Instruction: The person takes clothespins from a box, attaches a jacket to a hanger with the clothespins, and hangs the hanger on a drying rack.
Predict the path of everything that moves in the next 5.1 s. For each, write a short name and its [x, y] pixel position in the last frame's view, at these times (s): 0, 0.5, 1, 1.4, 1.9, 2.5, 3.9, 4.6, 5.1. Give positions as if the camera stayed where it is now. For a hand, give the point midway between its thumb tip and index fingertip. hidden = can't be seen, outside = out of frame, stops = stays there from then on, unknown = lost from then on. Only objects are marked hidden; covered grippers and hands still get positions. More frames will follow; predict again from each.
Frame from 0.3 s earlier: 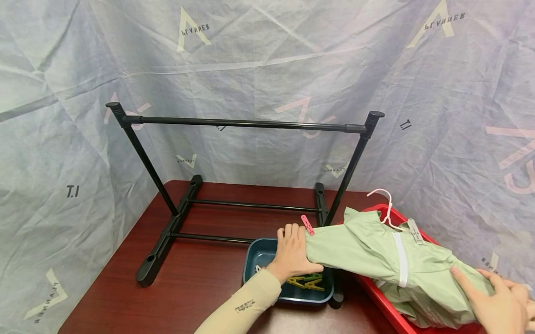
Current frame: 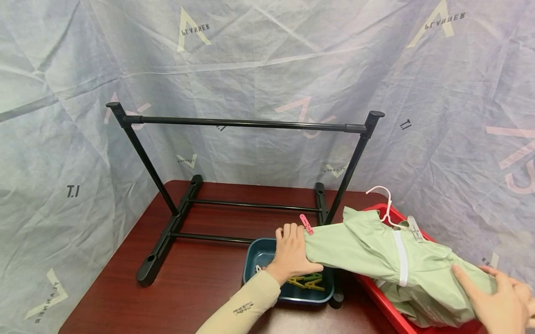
light green jacket pinned on a pink hanger: [405, 263] [407, 263] [405, 262] [403, 260] [398, 256] [395, 254] [382, 244] [369, 236] [361, 232]
left hand: [314, 249] [313, 249] [310, 251] [308, 252] [303, 252] [300, 252] [288, 252] [276, 249] [270, 249]
right hand: [476, 272] [500, 266] [515, 265] [516, 268] [518, 265] [511, 263] [500, 266] [471, 263] [455, 263]

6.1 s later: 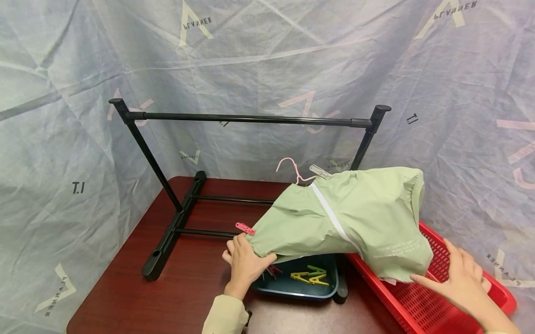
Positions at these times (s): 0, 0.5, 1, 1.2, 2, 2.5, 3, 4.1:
light green jacket pinned on a pink hanger: [346, 220] [339, 216] [332, 214] [331, 214] [326, 212] [324, 215] [323, 220] [321, 233]
left hand: [262, 246] [257, 246] [253, 246] [252, 247] [251, 249] [251, 251] [250, 253] [252, 257]
right hand: [434, 256] [423, 253] [413, 249] [406, 248] [382, 239] [373, 244] [373, 247] [373, 259]

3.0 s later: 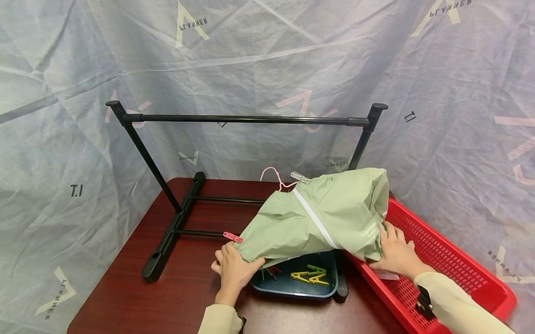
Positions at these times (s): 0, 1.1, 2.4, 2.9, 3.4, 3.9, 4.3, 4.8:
light green jacket pinned on a pink hanger: [322, 219] [320, 232] [320, 235] [320, 235] [320, 233] [319, 230] [317, 228] [314, 224]
right hand: [372, 246] [373, 257] [371, 254] [372, 252] [373, 248] [375, 240] [375, 235] [374, 228]

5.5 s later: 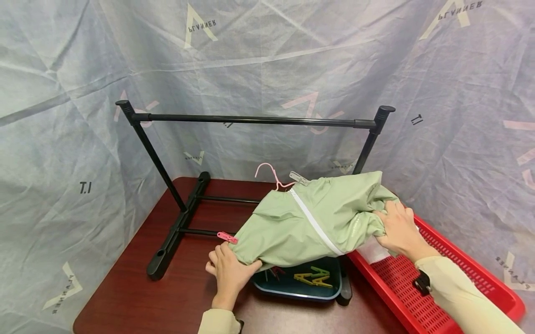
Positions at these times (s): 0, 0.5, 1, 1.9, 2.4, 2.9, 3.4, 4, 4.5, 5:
light green jacket pinned on a pink hanger: [312, 221] [309, 217] [304, 216] [295, 214] [288, 212] [279, 212] [269, 211] [264, 211] [262, 212] [262, 215]
left hand: [247, 255] [244, 252] [241, 252] [231, 253] [226, 253] [221, 253] [214, 254] stops
right hand: [376, 224] [375, 219] [371, 215] [360, 210] [349, 209] [337, 208] [321, 208] [310, 207] [303, 207] [302, 214]

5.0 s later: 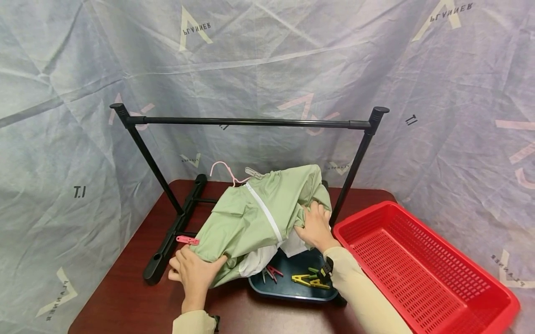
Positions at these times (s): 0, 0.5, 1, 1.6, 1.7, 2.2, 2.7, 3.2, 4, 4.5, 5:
light green jacket pinned on a pink hanger: [259, 217] [260, 219] [260, 220] [261, 221] [261, 221] [261, 221] [261, 222] [261, 223] [263, 227] [263, 229] [264, 231]
right hand: [299, 215] [298, 220] [298, 224] [300, 228] [301, 228] [303, 227] [310, 222] [321, 211] [316, 205] [312, 210] [312, 213]

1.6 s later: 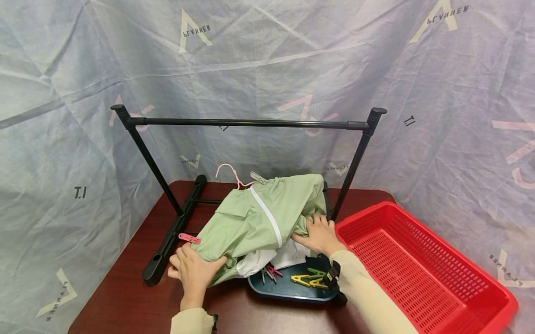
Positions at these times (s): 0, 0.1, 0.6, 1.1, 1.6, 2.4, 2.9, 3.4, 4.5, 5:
right hand: [299, 228] [300, 228] [302, 227] [310, 223] [320, 212] [315, 206] [312, 210] [311, 214] [315, 214] [315, 219]

